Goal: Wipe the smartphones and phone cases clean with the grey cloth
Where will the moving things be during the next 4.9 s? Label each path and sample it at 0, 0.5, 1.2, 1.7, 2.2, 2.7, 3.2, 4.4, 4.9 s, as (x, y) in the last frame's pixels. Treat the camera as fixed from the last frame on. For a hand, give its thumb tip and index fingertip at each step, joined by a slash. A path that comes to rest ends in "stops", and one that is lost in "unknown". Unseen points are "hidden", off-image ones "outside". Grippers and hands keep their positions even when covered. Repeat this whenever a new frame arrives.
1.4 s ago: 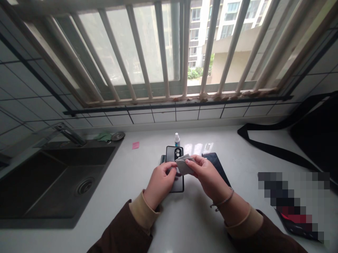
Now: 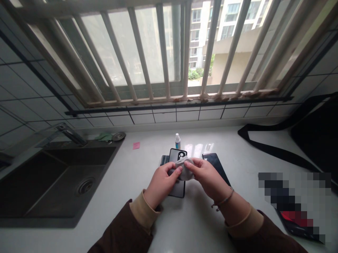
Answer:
translucent black-edged phone case: (177, 174) (186, 178) (186, 183) (168, 172) (164, 170) (164, 170) (165, 170) hidden (170, 173)
grey cleaning cloth: (184, 169) (187, 153) (179, 160) (168, 176) (166, 178) (178, 160) (166, 179) (180, 160) (173, 168)
left hand: (182, 168)/(180, 170) (185, 175)/(187, 159) (181, 170)/(185, 159) (157, 154)/(176, 159) (154, 155)/(172, 160) unknown
right hand: (185, 161)/(182, 164) (191, 160)/(187, 153) (184, 169)/(173, 162) (175, 188)/(161, 187) (173, 187)/(162, 186) (183, 172)/(171, 164) (173, 189)/(161, 187) (184, 172)/(173, 159) (179, 179)/(167, 172)

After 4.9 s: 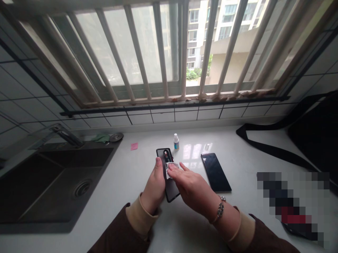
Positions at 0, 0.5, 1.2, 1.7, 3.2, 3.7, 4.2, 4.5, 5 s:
translucent black-edged phone case: (168, 174) hidden hidden (155, 166) (172, 176) (164, 170) (167, 172) (169, 173) (176, 164)
grey cleaning cloth: (171, 169) (173, 166) (174, 167) (171, 175) (178, 167) (172, 184) (171, 186) (176, 179) (185, 166)
right hand: (178, 180)/(165, 173) (181, 174)/(169, 165) (182, 174)/(170, 171) (181, 177)/(173, 178) (180, 168)/(176, 164) (172, 181)/(170, 182) (170, 183)/(171, 184) (176, 173)/(174, 174) (188, 162)/(185, 162)

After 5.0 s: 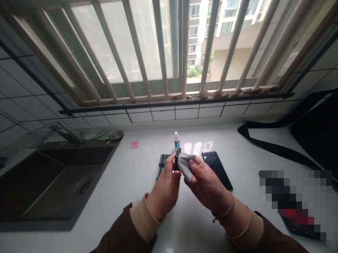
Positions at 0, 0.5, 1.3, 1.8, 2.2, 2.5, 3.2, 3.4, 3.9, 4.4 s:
translucent black-edged phone case: (177, 163) (179, 163) (179, 204) (173, 183) (177, 176) (176, 183) (156, 166) (167, 171) (179, 181) (171, 173)
grey cleaning cloth: (186, 165) (188, 160) (184, 157) (191, 152) (188, 163) (184, 166) (174, 175) (179, 169) (191, 161) (182, 163)
left hand: (179, 173)/(179, 155) (179, 174)/(178, 154) (178, 168)/(200, 202) (165, 156)/(189, 170) (172, 159)/(176, 159) (174, 160)/(178, 168) (146, 154)/(153, 150) (160, 155)/(166, 155) (174, 161)/(180, 160) (162, 156)/(168, 158)
right hand: (189, 161)/(186, 161) (192, 156)/(190, 156) (192, 157)/(187, 155) (195, 153)/(191, 152) (184, 164)/(182, 164) unknown

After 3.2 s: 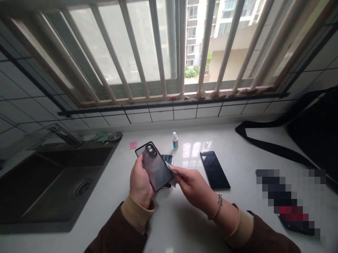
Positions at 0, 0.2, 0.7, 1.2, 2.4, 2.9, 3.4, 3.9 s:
translucent black-edged phone case: (154, 166) (165, 171) (177, 181) (169, 172) (154, 162) (148, 160) (162, 165) (150, 165)
grey cleaning cloth: (172, 174) (177, 169) (189, 161) (179, 163) (183, 163) (176, 170) (183, 157) (177, 170)
left hand: (144, 154)/(151, 150) (158, 155)/(164, 155) (172, 161)/(178, 160) (160, 156)/(166, 158) (155, 157)/(149, 152) (150, 155)/(141, 153) (169, 166)/(155, 155) (166, 160)/(146, 151)
right hand: (174, 174)/(164, 166) (176, 171)/(167, 162) (189, 158)/(186, 150) (179, 164)/(172, 157) (184, 159)/(179, 155) (178, 166)/(172, 161) (183, 158)/(178, 155) (178, 163)/(173, 162)

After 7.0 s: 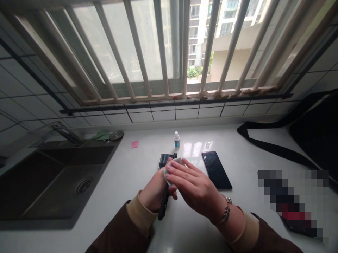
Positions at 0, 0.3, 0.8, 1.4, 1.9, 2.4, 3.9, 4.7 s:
translucent black-edged phone case: (169, 186) (168, 184) (157, 163) (147, 166) (144, 164) (171, 181) (161, 171) (161, 171)
grey cleaning cloth: (172, 169) (168, 175) (165, 180) (175, 176) (172, 187) (190, 162) (162, 181) (165, 187)
right hand: (179, 185)/(164, 178) (178, 191)/(162, 187) (176, 197)/(160, 191) (175, 169)/(170, 166) (172, 178)/(168, 179) (191, 155)/(188, 153) (167, 204)/(156, 188) (165, 212)/(156, 185)

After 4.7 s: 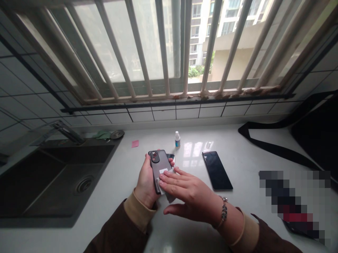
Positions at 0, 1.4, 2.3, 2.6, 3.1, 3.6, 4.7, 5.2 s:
translucent black-edged phone case: (162, 171) (175, 189) (171, 182) (163, 174) (148, 166) (165, 174) (167, 176) (170, 178)
grey cleaning cloth: (166, 187) (171, 170) (190, 162) (167, 175) (176, 184) (170, 176) (176, 182) (179, 180)
left hand: (151, 154)/(167, 156) (168, 159)/(182, 162) (167, 155)/(182, 163) (155, 155)/(171, 157) (133, 153)/(148, 151) (155, 154)/(169, 155) (159, 154)/(175, 158) (175, 164)/(179, 160)
right hand: (165, 212)/(157, 184) (178, 180)/(165, 167) (195, 156)/(185, 154) (176, 186)/(162, 175) (178, 172)/(168, 174) (173, 185)/(166, 166) (178, 170)/(177, 175) (181, 165)/(178, 166)

